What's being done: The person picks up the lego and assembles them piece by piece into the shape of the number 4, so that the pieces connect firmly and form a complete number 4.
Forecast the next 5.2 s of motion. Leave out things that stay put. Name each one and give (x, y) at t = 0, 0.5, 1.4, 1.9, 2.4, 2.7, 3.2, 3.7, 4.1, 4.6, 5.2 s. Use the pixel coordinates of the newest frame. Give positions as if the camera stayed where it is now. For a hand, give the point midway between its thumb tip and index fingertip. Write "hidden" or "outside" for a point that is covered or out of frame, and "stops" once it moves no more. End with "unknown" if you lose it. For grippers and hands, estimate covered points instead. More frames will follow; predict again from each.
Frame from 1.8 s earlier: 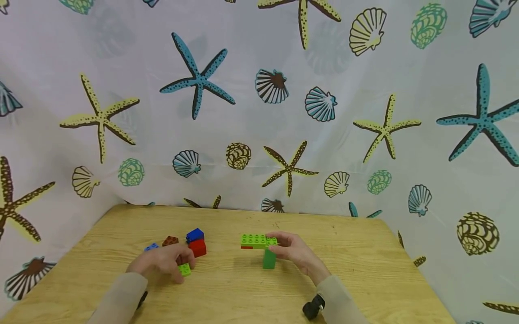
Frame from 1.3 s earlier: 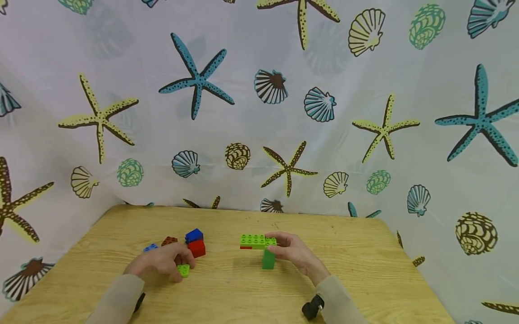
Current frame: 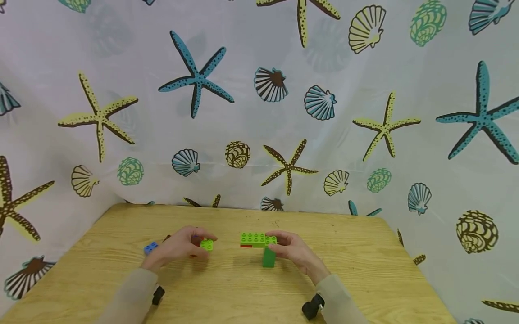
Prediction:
small lime green square lego plate: (207, 245) (219, 235) (238, 226) (253, 227) (267, 232) (269, 235) (271, 236) stops
left hand: (206, 237) (216, 226) (231, 219) (243, 220) (255, 225) (258, 228) (259, 229) stops

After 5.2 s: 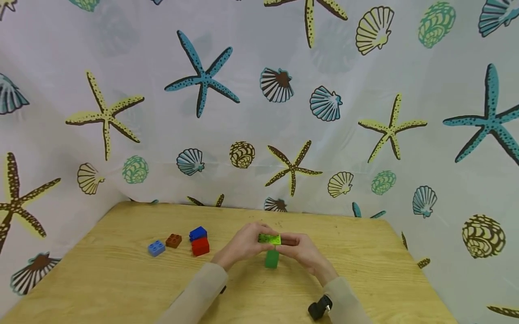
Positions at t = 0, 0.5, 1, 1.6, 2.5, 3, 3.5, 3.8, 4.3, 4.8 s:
dark blue lego brick: (198, 233) (198, 233) (198, 233) (198, 233) (198, 233) (198, 233) (198, 233) (200, 232) (205, 225) (216, 221)
left hand: (261, 233) (262, 232) (254, 223) (238, 219) (208, 216) (199, 220) (198, 223) (196, 223) (200, 213) (207, 210)

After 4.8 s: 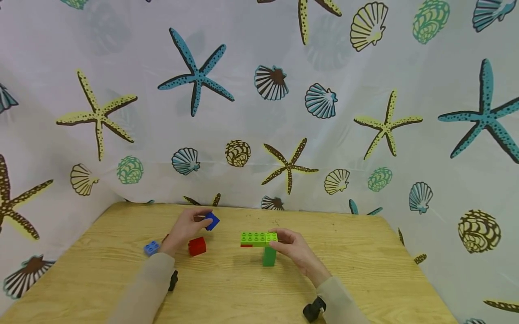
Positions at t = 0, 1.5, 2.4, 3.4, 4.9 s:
dark blue lego brick: (211, 221) (241, 222) (263, 231) (270, 230) (272, 231)
left hand: (203, 209) (234, 213) (254, 222) (261, 220) (260, 222)

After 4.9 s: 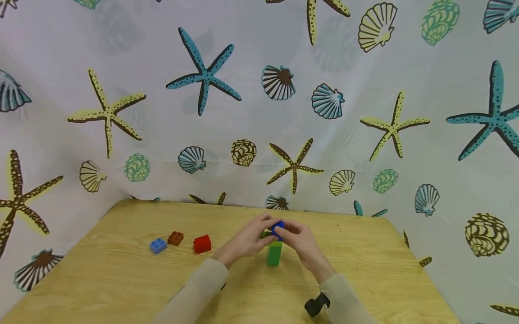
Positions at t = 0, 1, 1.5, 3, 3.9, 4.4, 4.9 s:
red lego brick: (202, 244) (202, 244) hidden (203, 244) (208, 235) (216, 225) (225, 222)
left hand: (265, 222) (249, 212) (235, 211) (202, 232) (204, 225) (210, 218) (220, 214)

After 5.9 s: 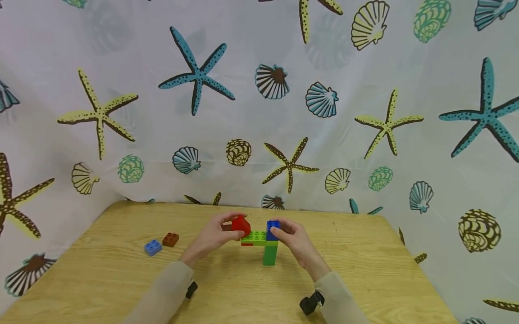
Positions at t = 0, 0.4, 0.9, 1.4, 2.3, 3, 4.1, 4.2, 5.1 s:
left hand: (234, 218) (240, 220) (239, 224) (240, 225) (241, 226) (241, 224) (208, 217) (204, 216) (181, 225)

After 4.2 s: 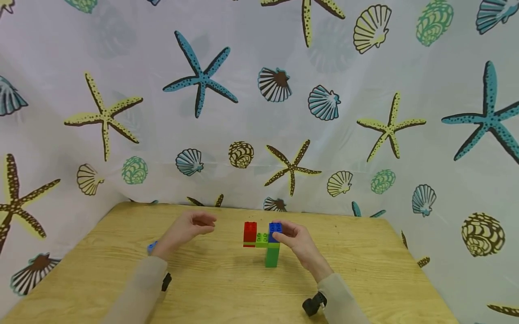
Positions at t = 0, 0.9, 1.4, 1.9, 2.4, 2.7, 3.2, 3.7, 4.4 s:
brown lego brick: (173, 239) (173, 239) (173, 239) (174, 237) (185, 233) (197, 226) (219, 216) (231, 214) (244, 213)
left hand: (206, 218) (183, 226) (176, 228) (173, 231) (185, 224) (195, 217) (214, 210) (225, 206) (236, 206)

